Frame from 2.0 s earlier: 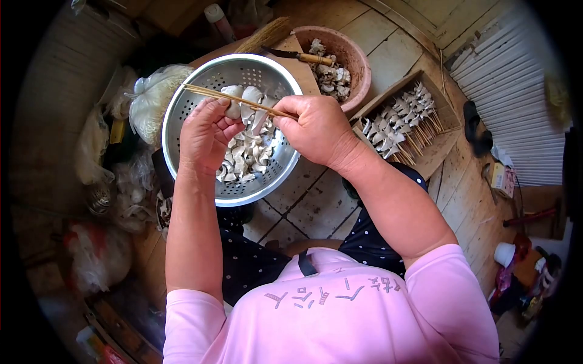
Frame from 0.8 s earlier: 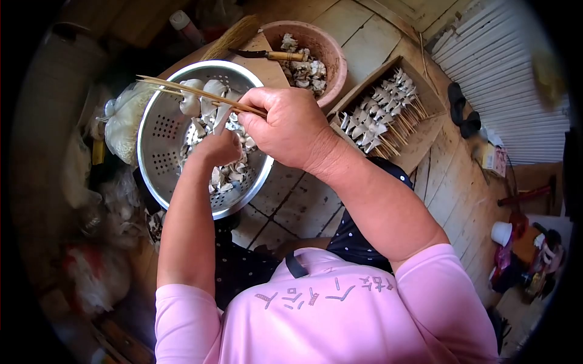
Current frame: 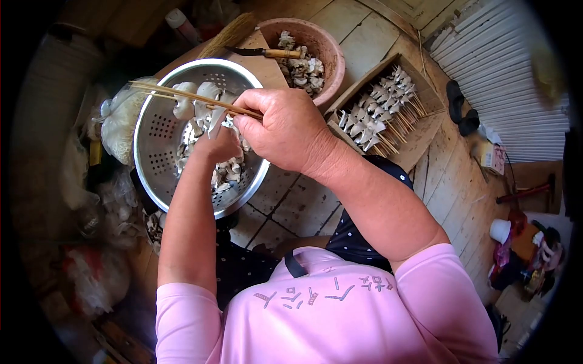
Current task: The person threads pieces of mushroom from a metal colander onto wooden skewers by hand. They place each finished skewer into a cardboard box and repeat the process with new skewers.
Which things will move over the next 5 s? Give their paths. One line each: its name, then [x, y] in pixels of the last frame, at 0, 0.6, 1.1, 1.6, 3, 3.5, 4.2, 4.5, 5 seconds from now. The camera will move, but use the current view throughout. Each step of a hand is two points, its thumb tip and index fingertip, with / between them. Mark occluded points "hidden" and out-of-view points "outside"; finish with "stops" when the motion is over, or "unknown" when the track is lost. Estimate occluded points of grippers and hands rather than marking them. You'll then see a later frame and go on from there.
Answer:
bunch of wooden skewers with mushroom pieces: [198, 98] [202, 97] [203, 97] [204, 111] stops
left hand: [237, 140]/[237, 138] [251, 117]/[251, 109] [196, 87]/[205, 89] [150, 110]/[158, 100] [150, 108]/[149, 102] [150, 107]/[146, 106] [150, 109]/[149, 105] [150, 108]/[149, 103] [154, 105]/[152, 103]
right hand: [243, 118]/[240, 114] [248, 118]/[245, 112] [248, 118]/[245, 113] [245, 127]/[244, 121] [250, 124]/[250, 120] [247, 126]/[247, 124] unknown

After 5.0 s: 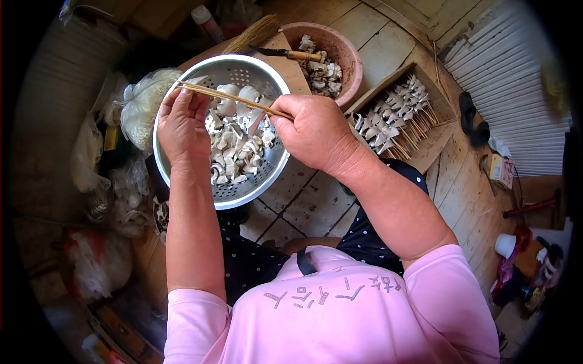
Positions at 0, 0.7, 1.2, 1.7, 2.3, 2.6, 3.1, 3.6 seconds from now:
bunch of wooden skewers with mushroom pieces: [236, 99] [236, 100] [236, 102] [236, 105] [238, 107] [238, 109] stops
pale mushroom piece: [196, 80] [200, 80] [202, 80] [204, 80] [206, 79] [207, 78] [210, 76] [214, 75]
left hand: [183, 89]/[181, 87] [188, 88]/[185, 87] [190, 89]/[188, 87] [188, 87]/[193, 85] [190, 85]/[195, 83] [192, 85]/[196, 83] [196, 81]/[200, 80] [202, 81]/[205, 79]

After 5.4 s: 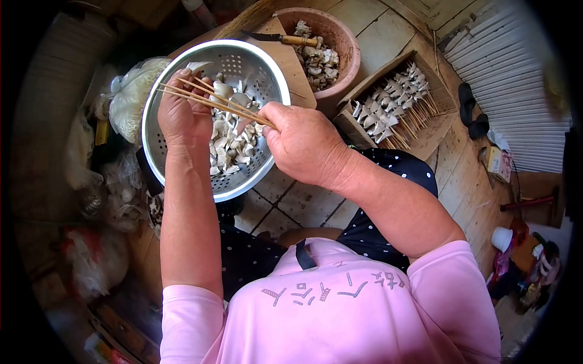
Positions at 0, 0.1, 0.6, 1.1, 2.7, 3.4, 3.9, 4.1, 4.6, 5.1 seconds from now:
pale mushroom piece: [197, 66] [197, 66] [199, 65] [205, 65] [210, 67] [211, 67] [213, 66] [215, 65] [222, 63] [228, 62]
left hand: [185, 72]/[187, 69] [185, 71]/[187, 68] [186, 72]/[191, 69] [193, 71]/[197, 68] [197, 72]/[203, 71] [198, 71]/[205, 72] [200, 70]/[207, 69] [203, 70]/[209, 69] [211, 66]/[216, 67] [217, 64]/[226, 65]

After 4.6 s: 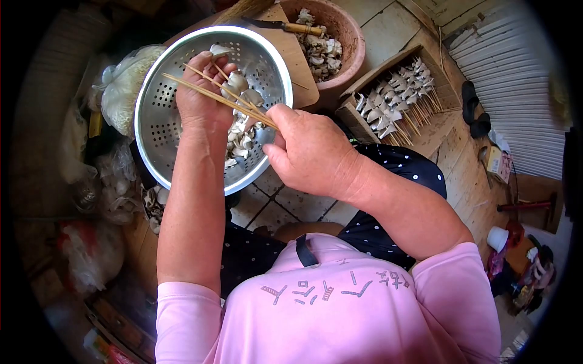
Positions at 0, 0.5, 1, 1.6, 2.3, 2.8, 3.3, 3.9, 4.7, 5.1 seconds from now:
bunch of wooden skewers with mushroom pieces: [225, 98] [229, 97] [229, 91] [234, 84] [227, 87] [230, 90] [226, 89] [230, 66] [231, 80] [208, 90]
pale mushroom piece: [220, 50] [227, 49] [213, 50] [190, 58] [176, 67] [181, 66] [202, 75] [203, 69] [211, 79] [190, 92]
small pale mushroom piece: hidden hidden hidden hidden hidden hidden hidden hidden [172, 70] [150, 83]
left hand: [207, 53]/[213, 55] [214, 51]/[224, 53] [197, 53]/[208, 53] [168, 68]/[177, 64] [161, 77]/[160, 76] [166, 73]/[162, 73] [191, 76]/[184, 73] [214, 99]/[210, 102] [170, 79]/[175, 76] [142, 89]/[147, 84]
right hand: [273, 148]/[279, 129] [277, 149]/[281, 129] [276, 136]/[281, 122] [283, 108]/[279, 100] [278, 109]/[274, 102] [277, 112]/[274, 103] [274, 111]/[270, 102] [279, 95]/[274, 87] [278, 100]/[275, 92] [252, 109]/[251, 101]

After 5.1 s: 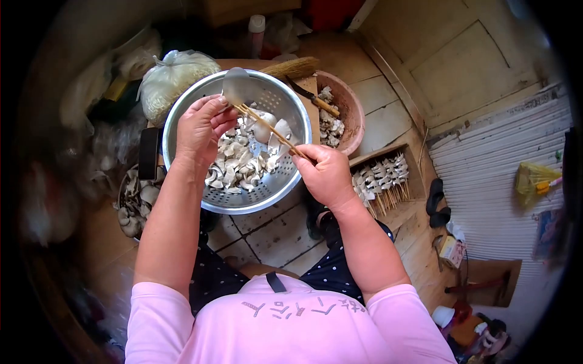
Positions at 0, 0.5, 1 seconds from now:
bunch of wooden skewers with mushroom pieces: [271, 129] [254, 125] [254, 127]
pale mushroom piece: [257, 123] [243, 122] [243, 128]
small pale mushroom piece: [230, 97] [219, 97] [227, 119]
left hand: [223, 97]/[224, 96] [211, 101]/[214, 102] [222, 110]/[222, 112]
right hand: [298, 157]/[296, 151] [285, 153]/[283, 147] [282, 157]/[281, 151]

